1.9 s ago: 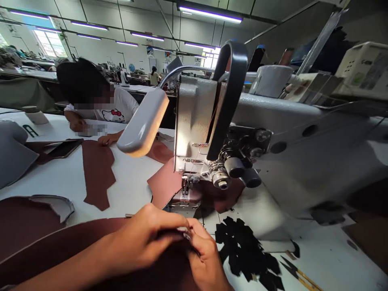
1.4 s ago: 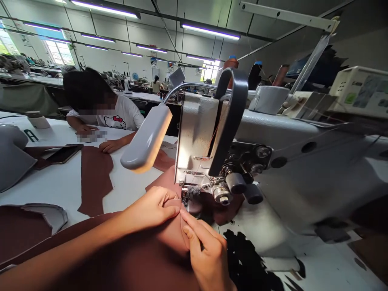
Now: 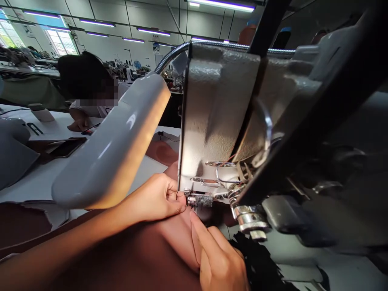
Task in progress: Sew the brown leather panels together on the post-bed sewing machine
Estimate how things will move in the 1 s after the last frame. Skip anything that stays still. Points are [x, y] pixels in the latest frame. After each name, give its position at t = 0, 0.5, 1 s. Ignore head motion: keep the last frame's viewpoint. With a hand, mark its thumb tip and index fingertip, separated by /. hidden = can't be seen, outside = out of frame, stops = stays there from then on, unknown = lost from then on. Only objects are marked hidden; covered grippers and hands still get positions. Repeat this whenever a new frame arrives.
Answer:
brown leather panel: [145, 255] [146, 257] [157, 251]
right hand: [210, 238]/[192, 216] [211, 238]/[192, 216] [216, 245]/[208, 237]

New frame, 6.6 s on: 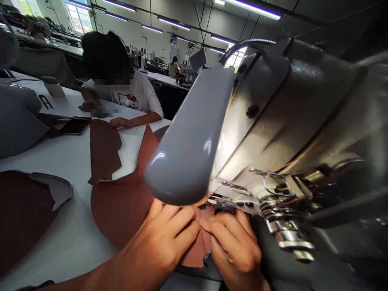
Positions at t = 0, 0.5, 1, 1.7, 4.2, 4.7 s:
brown leather panel: [127, 206] [131, 192] [189, 190] [172, 171] [147, 178] [136, 179]
small black fabric tab: hidden hidden hidden [227, 290] [229, 250] [204, 221]
left hand: [199, 235]/[206, 227] [196, 227]/[203, 238] [178, 195]/[194, 211] [182, 187]/[197, 203] [172, 199]/[191, 207] [175, 198]/[194, 187]
right hand: [217, 222]/[204, 228] [209, 222]/[203, 228] [211, 222]/[204, 219] [233, 285]/[228, 287] [234, 257]/[230, 260] [223, 232]/[210, 228]

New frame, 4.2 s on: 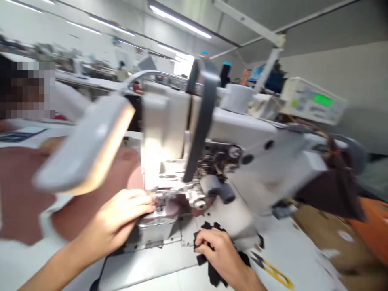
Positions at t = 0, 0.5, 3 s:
brown leather panel: [91, 202] [79, 208] [112, 273]
small black fabric tab: [197, 239] [160, 221] hidden
left hand: [128, 213]/[148, 214] [133, 212]/[152, 195] [155, 227]/[141, 236]
right hand: [202, 242]/[198, 247] [178, 224]/[165, 225] [158, 248]/[164, 235]

